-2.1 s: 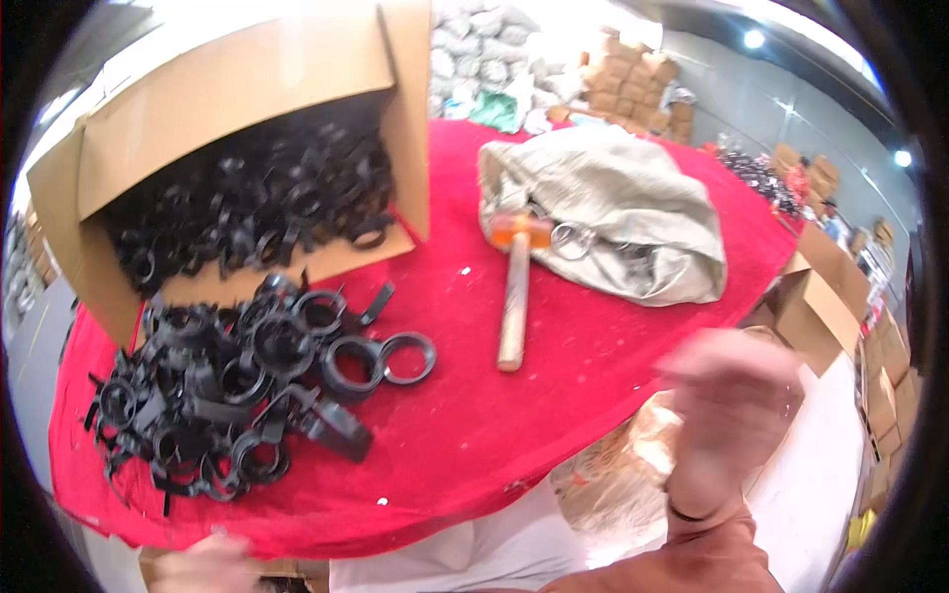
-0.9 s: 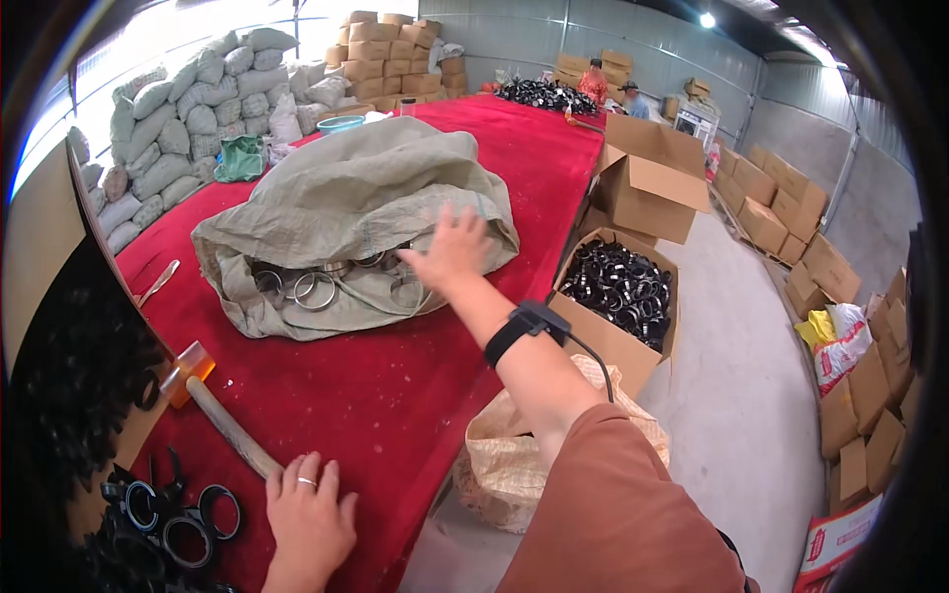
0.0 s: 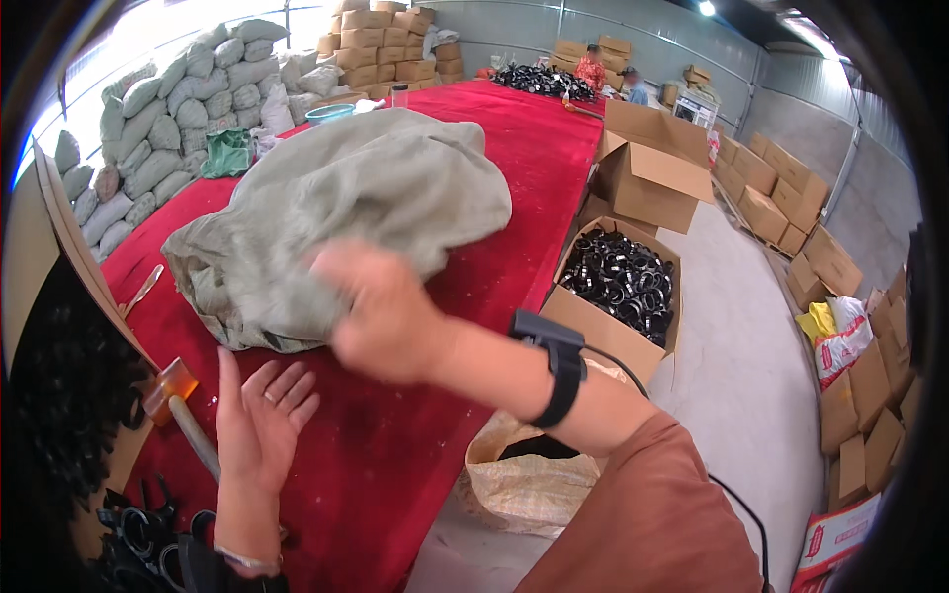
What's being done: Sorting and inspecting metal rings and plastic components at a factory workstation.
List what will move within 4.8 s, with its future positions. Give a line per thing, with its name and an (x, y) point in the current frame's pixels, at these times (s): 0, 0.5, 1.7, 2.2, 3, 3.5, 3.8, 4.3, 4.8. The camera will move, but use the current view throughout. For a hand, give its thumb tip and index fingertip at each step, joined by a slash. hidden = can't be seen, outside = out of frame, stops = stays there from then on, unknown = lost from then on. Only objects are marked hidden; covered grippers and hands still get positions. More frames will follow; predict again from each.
grey-green woven sack: (338, 225) (277, 346) (224, 354) (286, 415) (188, 359) (108, 412) (140, 379) (155, 394) (285, 229)
left hand: (234, 359)/(274, 354) (99, 415)/(120, 377) (95, 495)/(119, 445) outside/(307, 573) (144, 465)/(135, 439) unknown
right hand: (340, 311)/(313, 281) (407, 537)/(323, 528) (217, 556)/(176, 523) (354, 418)/(302, 304) (116, 83)/(127, 91) unknown

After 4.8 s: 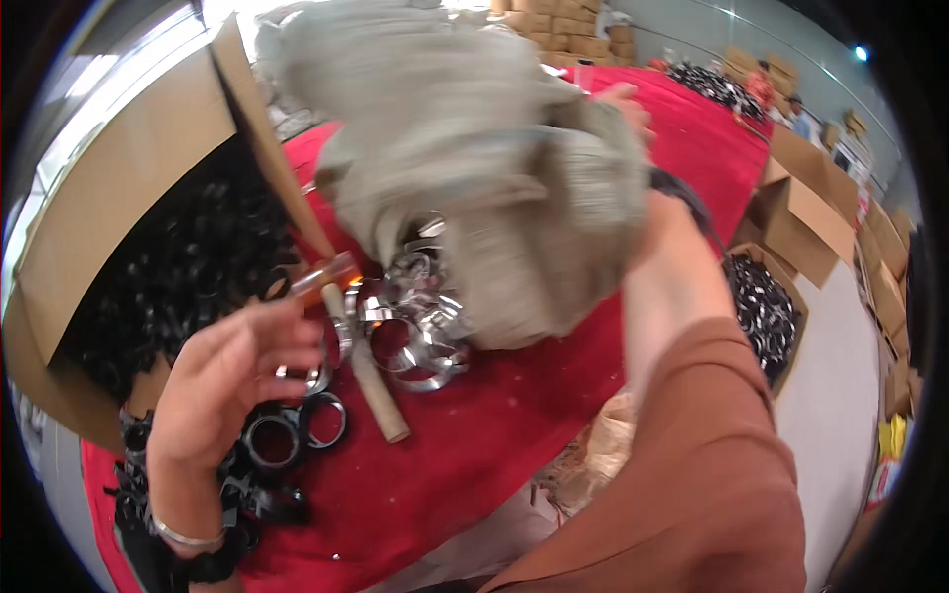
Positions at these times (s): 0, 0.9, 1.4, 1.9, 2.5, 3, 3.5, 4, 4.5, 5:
grey-green woven sack: (474, 170) (463, 152) (452, 156) (441, 155) (430, 173) (430, 185) stops
wooden-handled mallet with orange head: (356, 341) (356, 341) (356, 341) (356, 341) (356, 341) (334, 336) (310, 314) (578, 230) (526, 298) (526, 298)
small bunch of shiny metal rings: hidden hidden hidden hidden hidden (407, 386) (407, 386) (407, 386) (407, 386) (343, 396)
left hand: (255, 330)/(297, 316) (490, 405)/(472, 376) (461, 400)/(439, 382) (473, 401)/(454, 390) (469, 392)/(455, 385) (431, 544)/(420, 538) (339, 545)/(330, 547) (341, 547)/(329, 548) (389, 496)/(369, 476) (327, 423)/(317, 401)
right hand: (577, 102)/(608, 99) (519, 237)/(547, 216) (525, 238)/(540, 209) (348, 175)/(351, 167) (296, 233)/(315, 224) (374, 398)/(379, 338) (404, 339)/(381, 317) (571, 261)/(588, 226) (382, 352)/(399, 303) (349, 366)/(346, 360)

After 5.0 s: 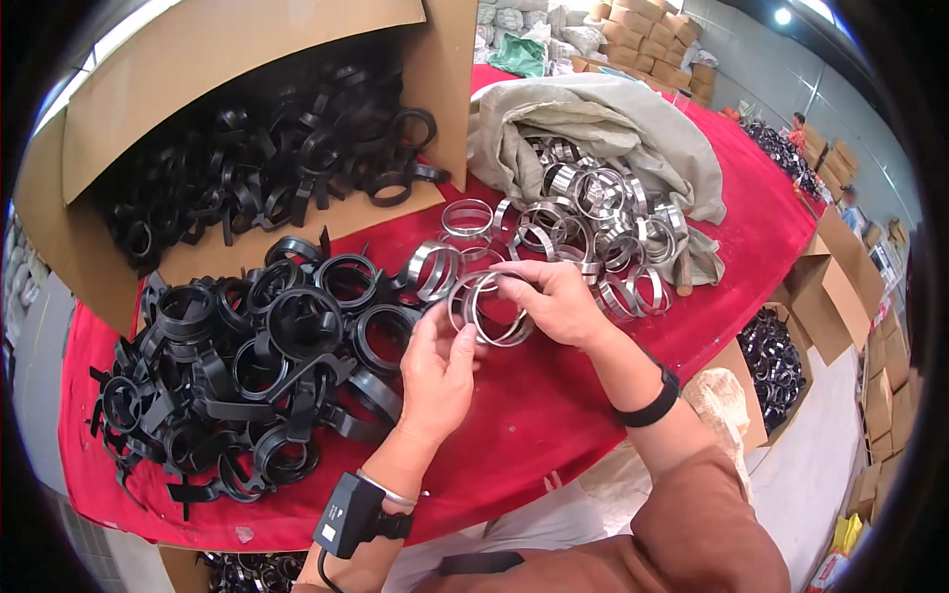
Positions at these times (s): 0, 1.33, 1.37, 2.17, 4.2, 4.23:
small bunch of shiny metal rings: (491, 307) (457, 306) (455, 306) (455, 319) stops
left hand: (469, 330)/(452, 307) (450, 343)/(454, 337) (446, 346)/(450, 341) (485, 357)/(473, 331) (456, 339)/(411, 296) (457, 339)/(416, 298)
right hand: (506, 278)/(496, 272) (480, 346)/(470, 325) (478, 348)/(470, 330) (532, 190)/(535, 194) (537, 242)/(536, 226) (536, 237)/(536, 220)

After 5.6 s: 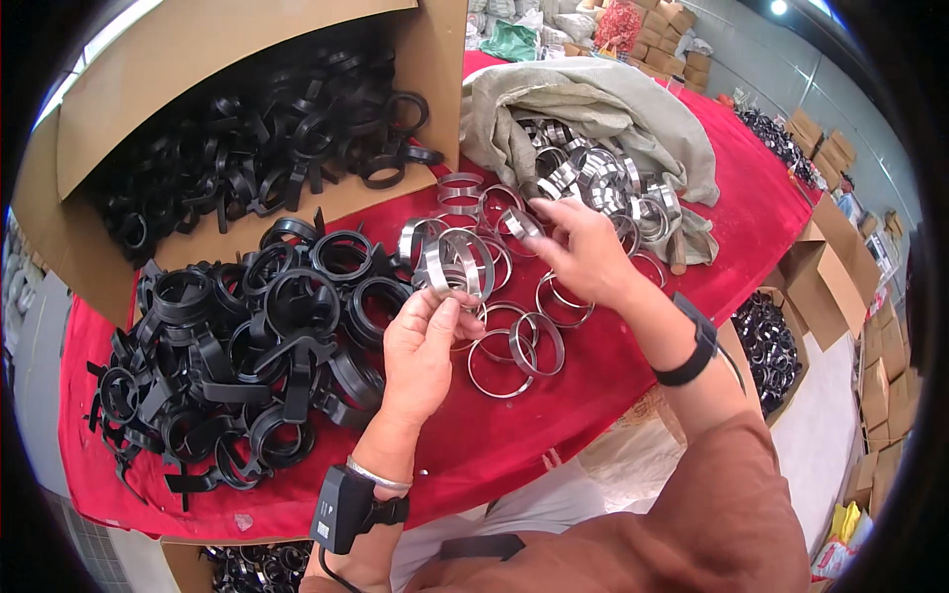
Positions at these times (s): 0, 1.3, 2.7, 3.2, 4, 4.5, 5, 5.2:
small bunch of shiny metal rings: (458, 267) (462, 288) (450, 305) (480, 270) (443, 294) hidden hidden hidden
shiny metal ring: (522, 227) (537, 272) (506, 272) hidden hidden hidden hidden hidden
stacked shiny metal rings: hidden hidden hidden hidden (519, 280) (524, 301) stops
shiny metal ring: hidden hidden hidden hidden hidden (577, 206) (562, 237) (558, 238)
left hand: (449, 301)/(464, 297) (482, 327)/(473, 281) (534, 375)/(528, 324) (479, 309)/(466, 289) (531, 303)/(520, 268) (501, 295)/(476, 251) stops
right hand: (528, 247)/(523, 220) (545, 267)/(538, 261) (592, 295)/(592, 286) (555, 259)/(554, 229) (566, 267)/(558, 242) (568, 201)/(576, 184) (575, 219)/(571, 205) (574, 182)/(578, 165)

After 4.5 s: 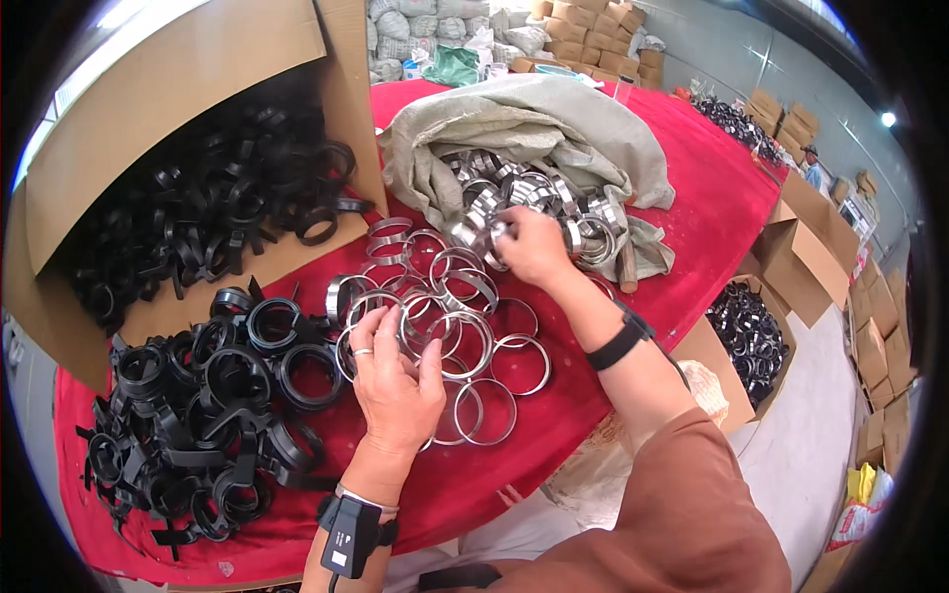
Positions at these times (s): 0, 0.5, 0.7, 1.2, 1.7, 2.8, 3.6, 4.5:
stacked shiny metal rings: (458, 345) (457, 343) (457, 344) (470, 363) (470, 363) hidden hidden hidden
shiny metal ring: (500, 242) (479, 281) (475, 283) hidden hidden hidden hidden hidden
stacked shiny metal rings: hidden (483, 218) (482, 219) (427, 256) (393, 304) (401, 319) (409, 291) hidden
left hand: (426, 347)/(392, 308) (421, 342)/(393, 308) (424, 343)/(395, 309) (427, 340)/(398, 307) (388, 321)/(399, 335) (354, 323)/(374, 328) (393, 331)/(335, 306) (357, 528)/(336, 502)
right hand: (497, 234)/(506, 214) (500, 255)/(498, 239) (496, 216)/(501, 196) (459, 273)/(456, 261) (489, 249)/(482, 218) (433, 290)/(423, 251) (557, 220)/(583, 206) (453, 463)/(419, 404)

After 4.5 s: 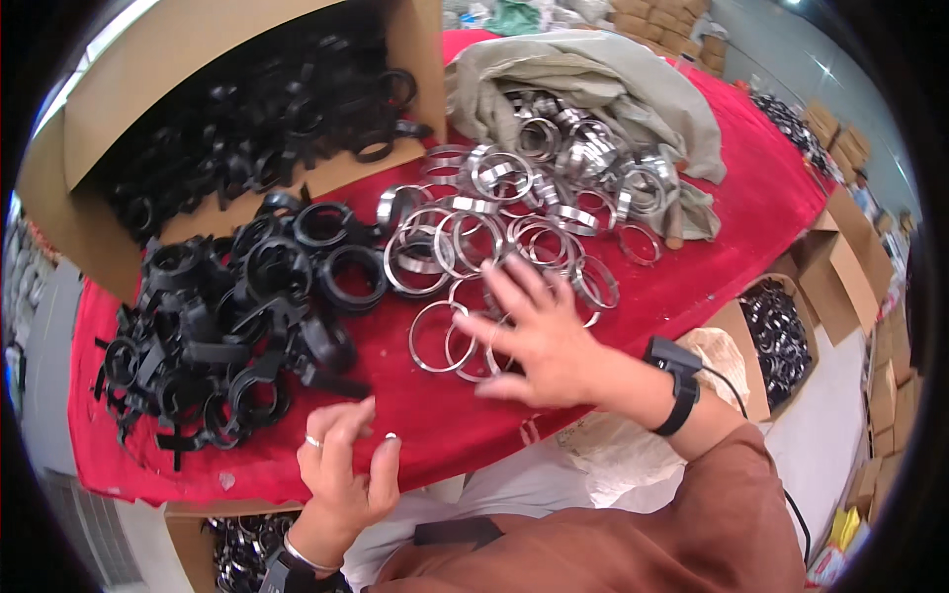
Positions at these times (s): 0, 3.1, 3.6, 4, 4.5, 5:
right hand: (488, 385)/(465, 316) (738, 439)/(768, 357) unknown

